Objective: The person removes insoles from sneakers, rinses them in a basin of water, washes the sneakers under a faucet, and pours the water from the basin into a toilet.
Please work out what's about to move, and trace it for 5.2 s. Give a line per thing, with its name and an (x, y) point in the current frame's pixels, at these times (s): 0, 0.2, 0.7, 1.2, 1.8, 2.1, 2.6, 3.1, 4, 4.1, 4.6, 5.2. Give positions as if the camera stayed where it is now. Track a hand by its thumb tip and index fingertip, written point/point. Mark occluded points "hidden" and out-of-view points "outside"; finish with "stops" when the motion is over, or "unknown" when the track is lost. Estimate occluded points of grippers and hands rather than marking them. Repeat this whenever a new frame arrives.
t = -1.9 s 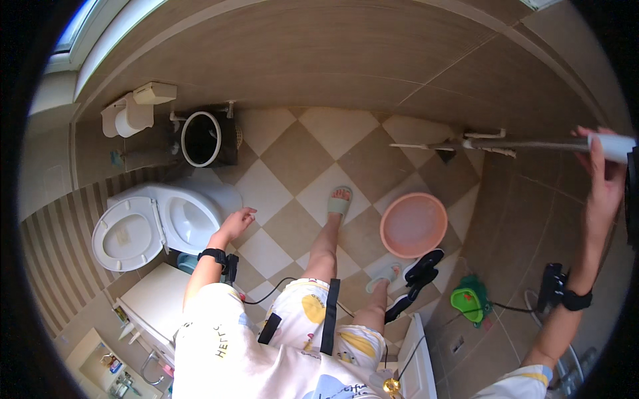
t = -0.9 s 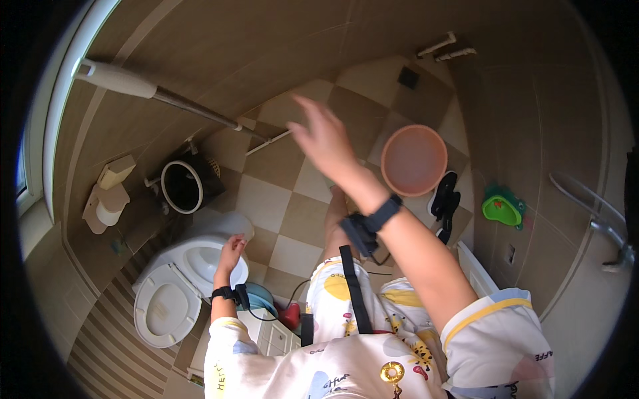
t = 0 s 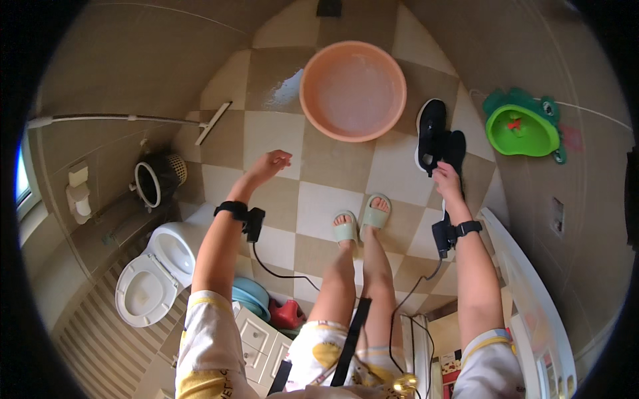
pink plastic basin: (352, 91) (352, 91) (352, 98) (348, 144) (338, 232) (333, 239) (328, 217) (328, 216) (332, 227) (331, 220) (326, 210) (337, 236)
left hand: (286, 160)/(290, 154) (314, 135)/(311, 132) (317, 120)/(318, 119) (316, 169)/(317, 165) (309, 258)/(311, 250) (308, 262)/(309, 255) (304, 235)/(307, 232) (300, 240)/(301, 234) (305, 242)/(308, 239) (304, 235)/(306, 232) (298, 232)/(300, 226) (308, 256)/(310, 249)
right hand: (436, 171)/(439, 165) (409, 150)/(416, 144) (391, 121)/(394, 118) (398, 171)/(400, 164) (382, 258)/(385, 250) (376, 262)/(379, 256) (371, 232)/(373, 228) (376, 240)/(378, 234) (374, 242)/(376, 237) (374, 234)/(376, 230) (376, 231)/(379, 225) (381, 258)/(383, 252)

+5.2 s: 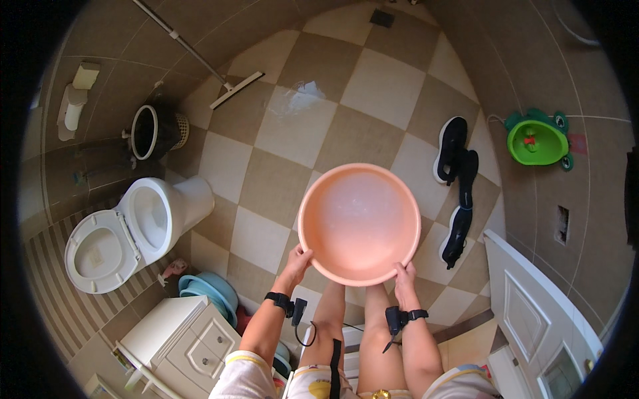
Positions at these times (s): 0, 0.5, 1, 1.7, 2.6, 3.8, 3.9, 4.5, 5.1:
pink plastic basin: (359, 224) (360, 204) (366, 181) (341, 232) (165, 235) (120, 202) (118, 203) (113, 206) (159, 230)
left hand: (313, 250)/(316, 244) (316, 226)/(319, 223) (317, 210)/(320, 205) (291, 292)/(291, 279) (177, 290)/(180, 280) (157, 245)/(154, 237) (157, 243)/(153, 236) (164, 239)/(161, 232) (160, 273)/(172, 266)
right hand: (395, 262)/(397, 257) (399, 236)/(398, 232) (406, 221)/(407, 216) (411, 278)/(415, 270) (170, 231)/(172, 228) (76, 225)/(82, 214) (77, 231)/(81, 221) (91, 264)/(88, 254) (145, 243)/(162, 242)

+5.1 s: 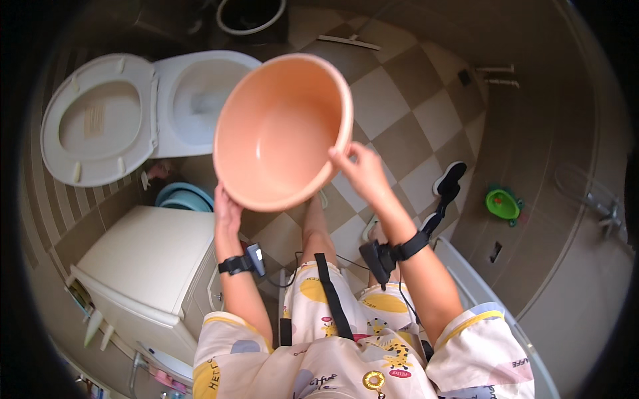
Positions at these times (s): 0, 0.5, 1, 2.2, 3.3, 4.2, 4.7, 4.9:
pink plastic basin: (284, 133) (465, 205) (501, 222) (498, 149) stops
black sneaker with white sole: (449, 179) (449, 179) (449, 179) (449, 179) (449, 179) (485, 178) (511, 146) (505, 140)
left hand: (222, 179)/(236, 174) (349, 180)/(348, 185) (425, 184)/(418, 183) (443, 148)/(436, 146) (438, 155)/(435, 153) (473, 159)/(468, 157) (500, 159)/(501, 137) (511, 153)/(509, 134)
right hand: (332, 152)/(341, 159) (441, 222)/(433, 226) (470, 235)/(465, 236) (471, 163)/(468, 164) (430, 201)/(434, 195) (484, 193)/(489, 193) (523, 182)/(528, 178) (583, 209)/(582, 206)

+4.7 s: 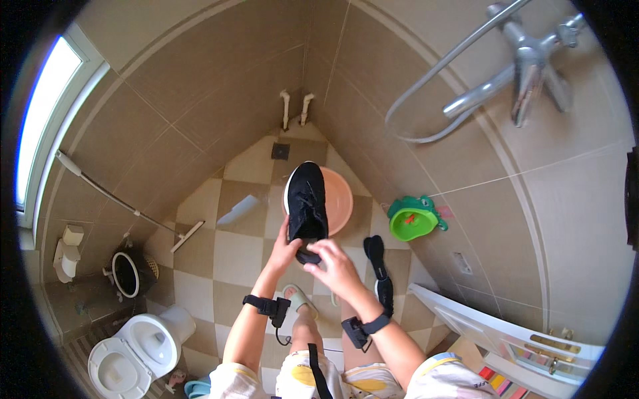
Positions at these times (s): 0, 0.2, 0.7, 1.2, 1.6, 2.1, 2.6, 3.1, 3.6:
black sneaker with white sole: (306, 207) (303, 205) (307, 199) (277, 221) (268, 239) (258, 248) (268, 239) (271, 222) (306, 201)
chrome faucet lever handle: (525, 90) (525, 90) (523, 77) hidden hidden hidden hidden (549, 107) (530, 84)
left hand: (299, 242)/(287, 215) (292, 232)/(283, 209) (306, 222)/(293, 207) (278, 245)/(266, 232) (262, 261)/(262, 256) (245, 275)/(249, 274) (259, 267)/(261, 265) (261, 258)/(252, 236) (302, 226)/(291, 205)
right hand: (315, 259)/(319, 244) (451, 158)/(451, 149) (520, 116)/(502, 107) (357, 235)/(357, 225) (333, 243)/(335, 231) (338, 249)/(335, 238) (349, 245)/(350, 232) (533, 169)/(507, 140) (530, 122)/(512, 114)

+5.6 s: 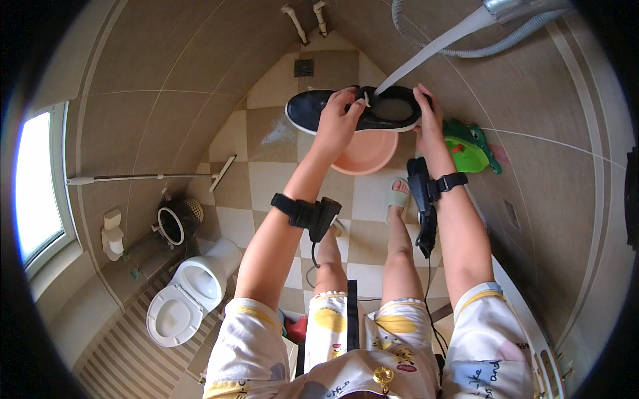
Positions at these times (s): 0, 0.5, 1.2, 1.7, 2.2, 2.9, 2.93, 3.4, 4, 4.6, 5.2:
black sneaker with white sole: (353, 110) (335, 114) (333, 126) (306, 108) (304, 105) (354, 115) (353, 114) (361, 113) (341, 107) (354, 114) (333, 114)
left hand: (358, 100)/(353, 100) (341, 99)/(343, 107) (362, 101)/(357, 106) (360, 109)/(357, 109) (358, 108)/(356, 108) (341, 111)/(341, 119) (342, 110)/(341, 118) (350, 110)/(348, 119) (339, 103)/(338, 107) (353, 109)/(352, 114) (327, 114)/(328, 120)
right hand: (416, 91)/(416, 86) (394, 94)/(391, 96) (402, 108)/(394, 112) (346, 130)/(327, 138) (345, 127)/(320, 137) (411, 105)/(407, 112) (413, 105)/(409, 112) (421, 103)/(417, 107) (406, 98)/(401, 101) (418, 102)/(412, 105) (393, 100)/(389, 102)

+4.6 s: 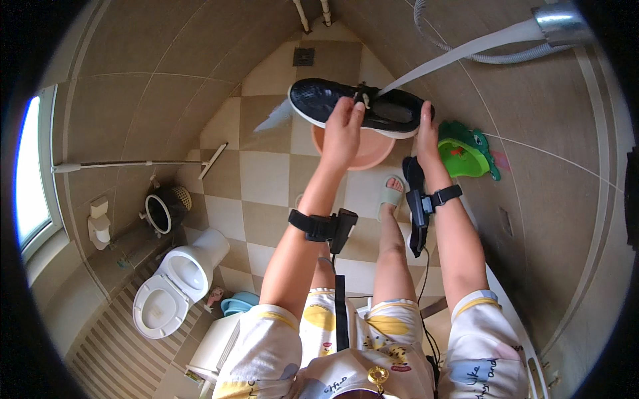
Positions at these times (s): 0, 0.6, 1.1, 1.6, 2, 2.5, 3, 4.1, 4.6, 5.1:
black sneaker with white sole: (359, 108) (337, 107) (328, 110) (323, 104) (311, 109) (312, 107) (364, 107) (361, 105) (341, 133) (339, 143)
left hand: (361, 103)/(359, 108) (332, 107)/(333, 113) (327, 104)/(329, 110) (366, 116)/(363, 112) (368, 118)/(365, 111) (357, 110)/(353, 107) (351, 105)/(351, 112) (364, 103)/(361, 105) (322, 129)/(328, 133) (329, 131)/(335, 137)
right hand: (426, 101)/(418, 103) (401, 97)/(395, 98) (393, 102)/(389, 102) (374, 134)/(354, 142) (353, 141)/(337, 145) (374, 130)/(355, 138) (424, 103)/(419, 105) (426, 101)/(416, 102) (381, 155)/(383, 123) (378, 174)/(379, 166)

